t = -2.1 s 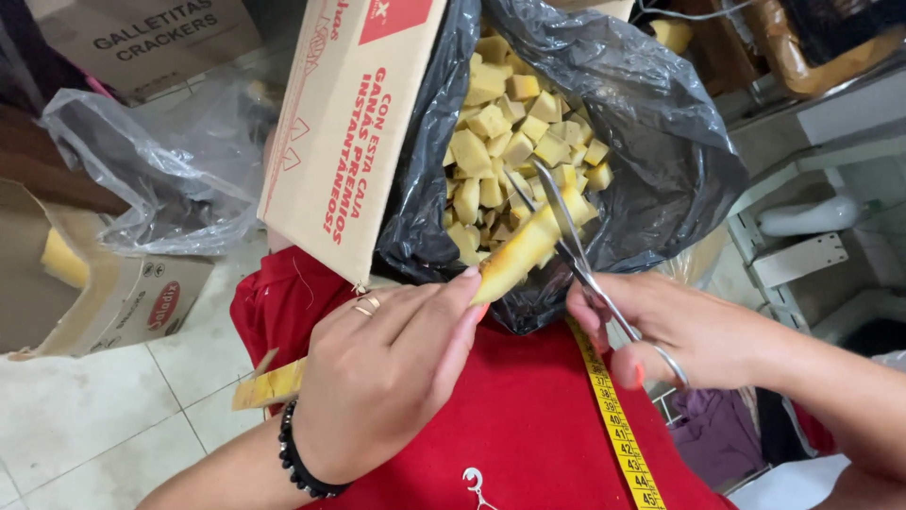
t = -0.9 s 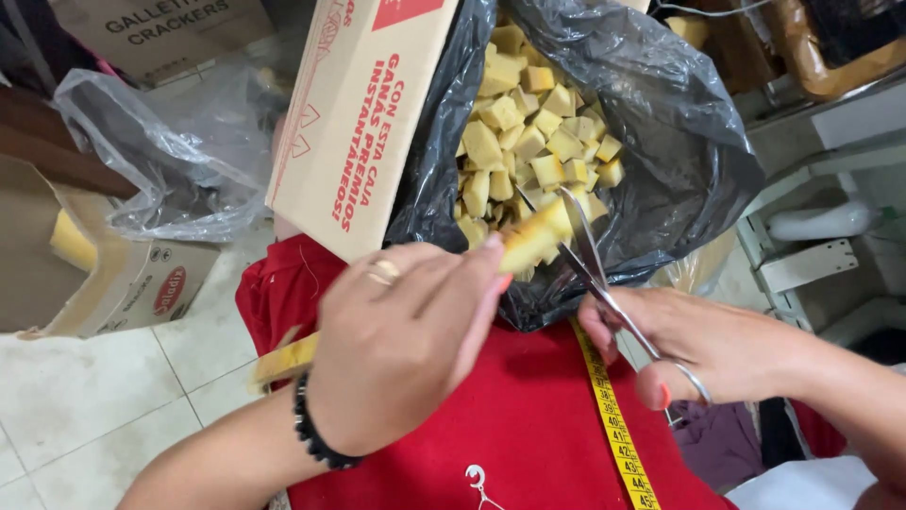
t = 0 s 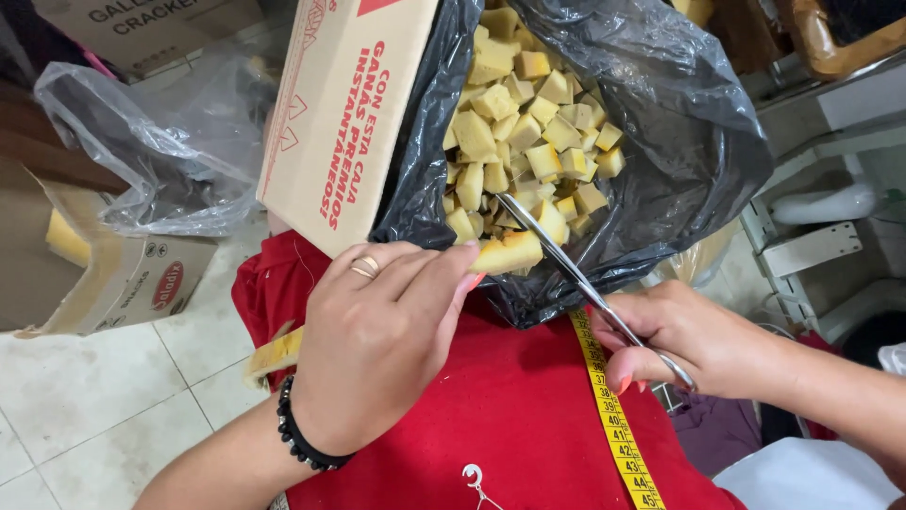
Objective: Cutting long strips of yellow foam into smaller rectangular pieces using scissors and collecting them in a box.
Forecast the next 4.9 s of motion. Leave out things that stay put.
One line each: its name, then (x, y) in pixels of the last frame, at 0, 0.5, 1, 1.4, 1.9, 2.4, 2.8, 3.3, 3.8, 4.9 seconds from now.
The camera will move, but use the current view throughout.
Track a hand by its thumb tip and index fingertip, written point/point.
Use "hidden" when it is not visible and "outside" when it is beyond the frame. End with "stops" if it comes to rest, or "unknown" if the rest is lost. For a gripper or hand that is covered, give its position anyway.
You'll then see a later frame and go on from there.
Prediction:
metal scissors: (590, 292) (578, 286) (598, 284) (584, 288) (594, 296) (588, 268) (620, 291) (596, 272) (622, 284) (589, 291)
long yellow foam strip: (490, 258) (511, 268) (489, 245) (540, 254) (503, 224) (500, 252) (483, 249) (504, 250) (467, 236) (465, 271)
left hand: (470, 271)/(471, 254) (465, 295)/(503, 268) (464, 261)/(470, 236) (519, 266)/(527, 251) (504, 244)/(491, 231) (497, 292)/(478, 258) (447, 284)/(475, 232) (492, 290)/(500, 217) (449, 291)/(475, 202) (441, 300)/(442, 244)
right hand: (611, 372)/(637, 351) (621, 365)/(620, 333) (622, 364)/(646, 350) (619, 397)/(602, 339) (650, 381)/(619, 351) (599, 350)/(628, 327) (663, 389)/(637, 336) (602, 364)/(629, 321) (638, 400)/(642, 314) (610, 372)/(643, 352)

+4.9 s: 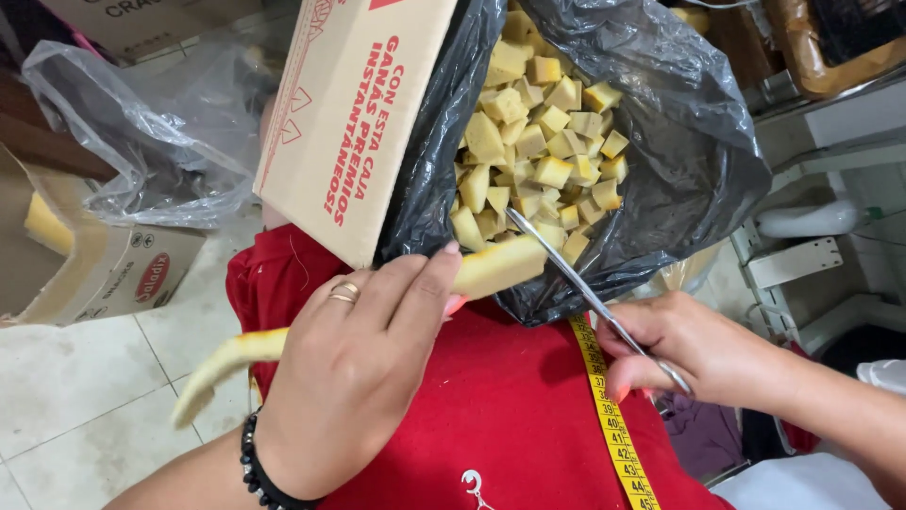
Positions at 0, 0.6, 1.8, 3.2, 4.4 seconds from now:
metal scissors: (590, 297) (583, 288) (587, 283) (574, 284) (587, 284)
long yellow foam strip: (474, 273) (525, 266) (509, 251) (512, 245) (517, 249)
left hand: (448, 302)/(452, 245) (518, 298)/(504, 248) (467, 274)/(488, 243) (487, 278)/(518, 243) (477, 274)/(497, 244)
right hand: (610, 379)/(642, 359) (618, 407)/(604, 339) (592, 356)/(631, 340) (593, 366)/(614, 335) (600, 363)/(626, 343)

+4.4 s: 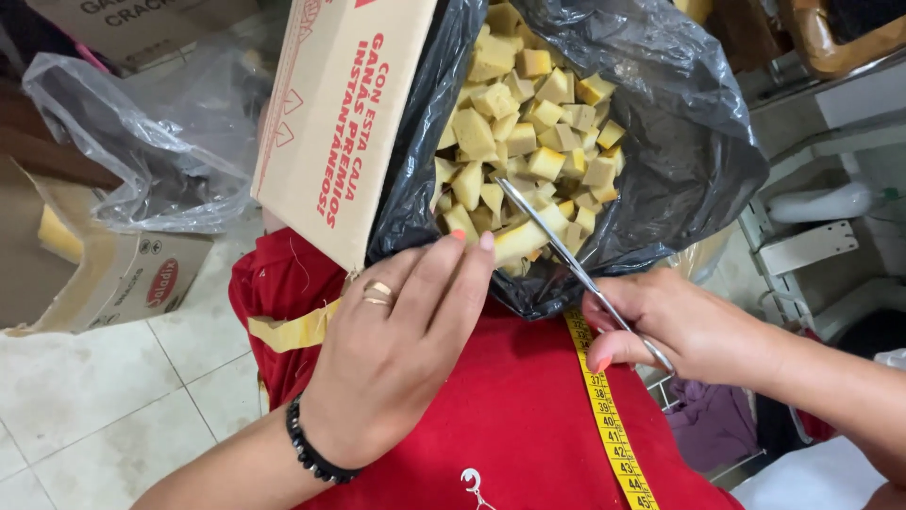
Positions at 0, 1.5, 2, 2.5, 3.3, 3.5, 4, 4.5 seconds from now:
long yellow foam strip: (505, 245) (489, 257) (514, 260) (500, 251) (517, 243) (497, 246) (522, 239) (493, 240)
left hand: (466, 272)/(484, 240) (464, 278)/(469, 231) (494, 283)/(493, 244) (458, 280)/(483, 235) (478, 261)/(504, 233) (468, 262)/(483, 265) (497, 272)/(515, 250) (448, 281)/(479, 237)
right hand: (597, 356)/(625, 335) (643, 390)/(611, 338) (607, 391)/(600, 331) (603, 362)/(622, 343) (583, 372)/(610, 334) (581, 364)/(618, 339) (601, 393)/(597, 336) (598, 363)/(626, 341)

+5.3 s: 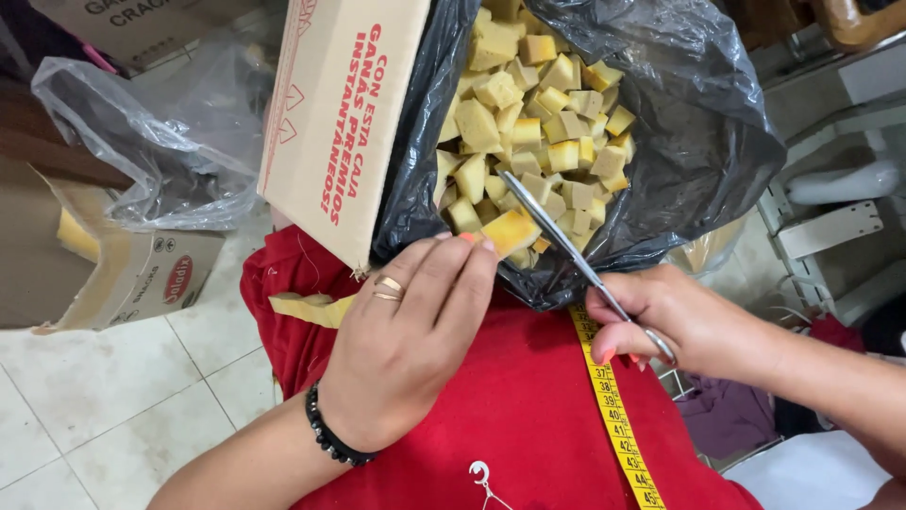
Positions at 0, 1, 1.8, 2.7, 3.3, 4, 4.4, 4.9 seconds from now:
metal scissors: (589, 273) (583, 273) (641, 281) (594, 268) (585, 264) (608, 276) (589, 255) (605, 285)
long yellow foam strip: (500, 237) (501, 237) (488, 220) (508, 230) (515, 232) (503, 224) (521, 222) (516, 219)
left hand: (477, 261)/(486, 244) (456, 273)/(480, 236) (469, 252)/(469, 209) (477, 254)/(486, 227) (485, 262)/(501, 220) (478, 251)/(481, 211) (475, 265)/(504, 224) (493, 271)/(506, 235)
right hand: (591, 348)/(631, 329) (596, 357)/(627, 332) (663, 395)/(647, 343) (592, 340)/(633, 332) (616, 366)/(616, 317) (662, 368)/(621, 332) (608, 341)/(621, 316) (650, 373)/(616, 331)

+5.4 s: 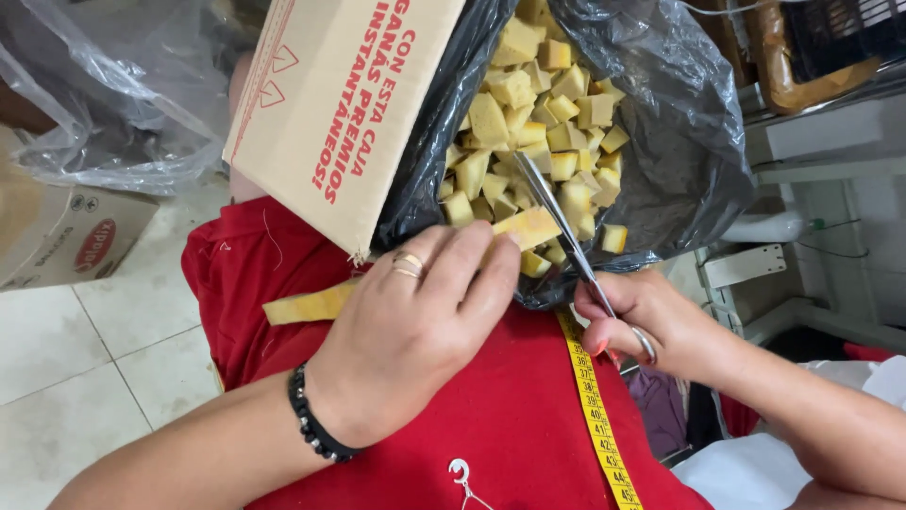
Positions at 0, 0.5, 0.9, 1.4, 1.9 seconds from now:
metal scissors: (582, 262) (584, 268) (577, 274) (618, 291) (580, 268)
long yellow foam strip: (512, 232) (539, 233) (499, 245) (507, 226) (497, 247)
left hand: (485, 263)/(506, 240) (504, 266)/(531, 224) (477, 265)/(508, 254) (451, 276)/(496, 212) (475, 271)/(502, 249)
right hand: (576, 333)/(614, 332) (615, 363)/(594, 324) (588, 355)/(605, 337) (657, 390)/(605, 338) (597, 354)/(605, 331)

